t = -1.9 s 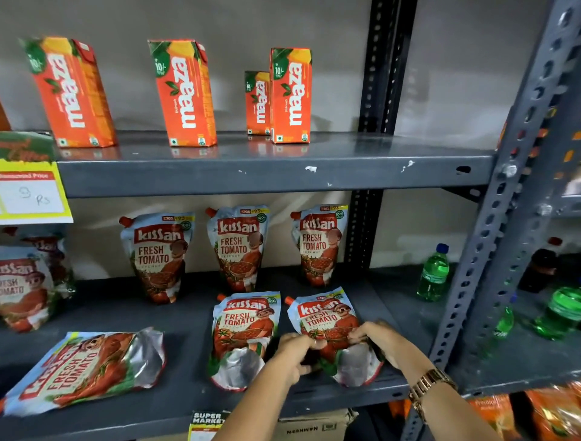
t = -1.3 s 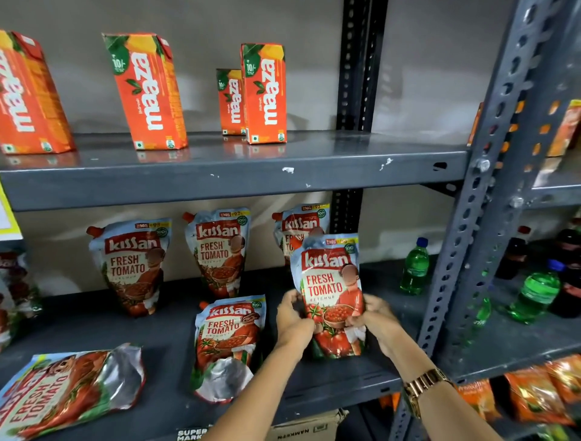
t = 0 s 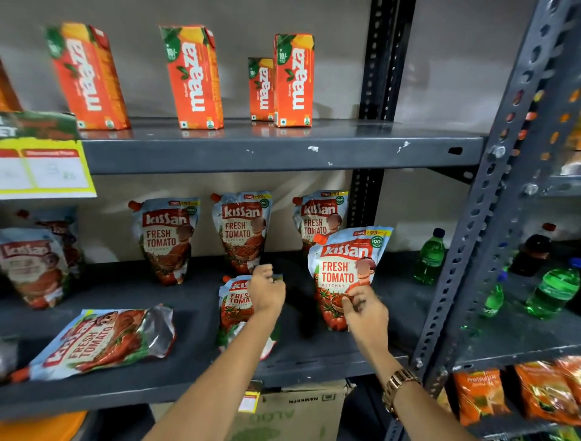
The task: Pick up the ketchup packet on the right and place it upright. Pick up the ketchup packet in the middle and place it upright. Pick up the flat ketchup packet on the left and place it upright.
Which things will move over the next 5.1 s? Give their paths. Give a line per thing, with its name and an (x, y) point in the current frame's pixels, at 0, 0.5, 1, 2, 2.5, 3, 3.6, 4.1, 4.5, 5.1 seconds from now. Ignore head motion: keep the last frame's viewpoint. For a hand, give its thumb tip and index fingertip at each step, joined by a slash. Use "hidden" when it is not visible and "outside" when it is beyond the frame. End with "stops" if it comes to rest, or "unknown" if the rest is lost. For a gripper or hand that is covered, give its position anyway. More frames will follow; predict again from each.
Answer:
large Kissan ketchup pouch: (241, 311) (250, 314) (244, 310) (220, 297) stops
large Kissan ketchup pouch: (102, 340) (102, 340) (102, 340) (102, 340) (102, 340) (102, 340) (105, 336) (99, 342) (82, 353) (77, 326)
left hand: (273, 284)/(268, 270) (239, 311)/(227, 312) (234, 322)/(231, 313) (184, 328)/(170, 305) (87, 376)/(82, 370) (97, 351)/(86, 361) (115, 346)/(108, 345) (86, 346)/(90, 339) (55, 349)/(70, 341) (45, 335)/(49, 317)
right hand: (344, 301)/(349, 300) (273, 305)/(278, 309) (268, 322)/(266, 315) (249, 320)/(254, 294) (212, 326)/(213, 300) (130, 316)/(134, 296) (140, 315)/(157, 313) (115, 332)/(138, 330) (76, 362)/(106, 358) (89, 343)/(99, 332)

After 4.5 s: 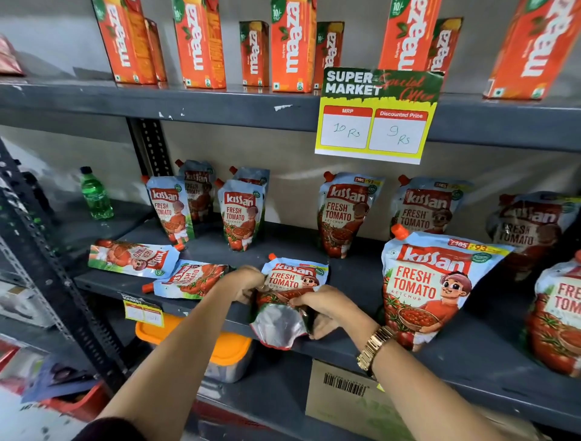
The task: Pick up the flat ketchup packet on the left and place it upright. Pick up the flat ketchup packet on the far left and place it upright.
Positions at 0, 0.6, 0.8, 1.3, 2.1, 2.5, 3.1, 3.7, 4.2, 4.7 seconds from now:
large Kissan ketchup pouch: (287, 298) (283, 274) (287, 249) (293, 261) (301, 256) stops
small Kissan ketchup pouch: (191, 280) (191, 280) (191, 280) (191, 280) (191, 280) (191, 280) (202, 282) (194, 298) (204, 260) (205, 246)
left hand: (266, 288)/(271, 284) (260, 274)/(258, 259) (260, 260)/(259, 240) (268, 273)/(268, 248) (185, 286)/(184, 276) (181, 295)/(169, 296) (190, 282)/(179, 287) (183, 295)/(174, 294) (187, 264)/(184, 242) (182, 249)/(178, 231)
right hand: (288, 305)/(306, 309) (293, 292)/(298, 284) (292, 277)/(301, 266) (303, 291)/(315, 276) (255, 284)/(254, 274) (223, 260)/(222, 251) (218, 271)/(227, 280) (203, 304)/(208, 304) (206, 289)/(209, 285) (215, 275)/(220, 258)

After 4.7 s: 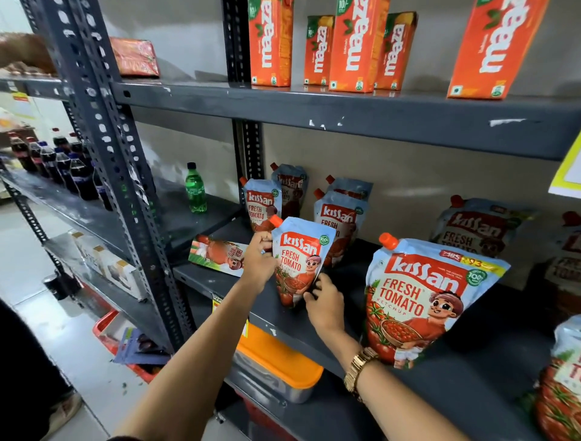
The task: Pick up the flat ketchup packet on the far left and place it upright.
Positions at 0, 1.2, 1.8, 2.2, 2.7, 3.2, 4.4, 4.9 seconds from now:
small Kissan ketchup pouch: (219, 255) (232, 256) (225, 263) (225, 266) (220, 235) (218, 229) (227, 238) (227, 240)
left hand: (276, 261)/(275, 241) (206, 247)/(203, 234) (203, 267)/(196, 270) (202, 269)/(198, 276) (195, 263)/(184, 257) (211, 252)/(206, 240) (219, 268)/(217, 257) (223, 293)/(221, 276)
right hand: (306, 295)/(312, 276) (246, 276)/(253, 264) (243, 266)/(262, 256) (238, 265)/(249, 268) (242, 234)/(246, 230) (229, 228)/(233, 228) (238, 273)/(250, 256) (260, 294)/(261, 286)

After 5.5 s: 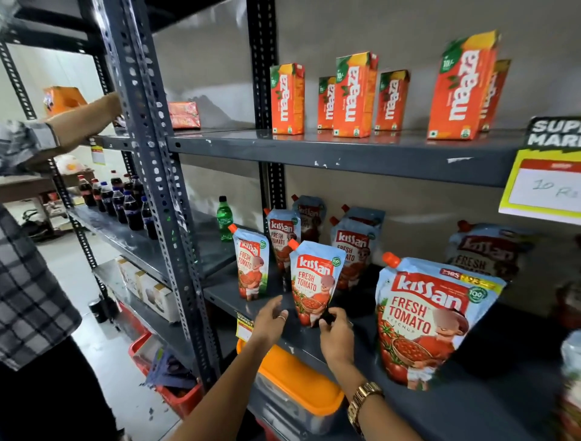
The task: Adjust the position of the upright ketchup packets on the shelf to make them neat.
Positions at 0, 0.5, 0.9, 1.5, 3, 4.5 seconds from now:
large Kissan ketchup pouch: (425, 318) (425, 318) (425, 318) (425, 318) (446, 332) (489, 350)
left hand: (284, 314)/(280, 298) (295, 313)/(297, 300) (295, 319)/(298, 307) (301, 329)/(300, 315) (418, 362)/(413, 350) (516, 382)/(539, 408)
right hand: (321, 322)/(330, 309) (321, 333)/(326, 307) (325, 334)/(332, 310) (339, 341)/(342, 320) (456, 385)/(473, 372) outside

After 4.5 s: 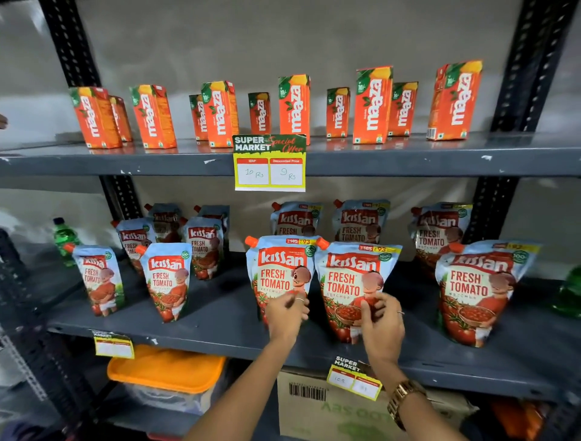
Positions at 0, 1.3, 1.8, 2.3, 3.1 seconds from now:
large Kissan ketchup pouch: (477, 291) (477, 291) (477, 291) (477, 291) (461, 294)
large Kissan ketchup pouch: (352, 286) (371, 289) stops
left hand: (299, 296)/(306, 304) (350, 315)/(349, 312) (364, 317)/(363, 319) (437, 325)/(428, 311) (450, 344)/(429, 315)
right hand: (364, 303)/(373, 299) (381, 313)/(387, 309) (443, 317)/(444, 317) (487, 329)/(502, 323) (485, 343)/(488, 325)

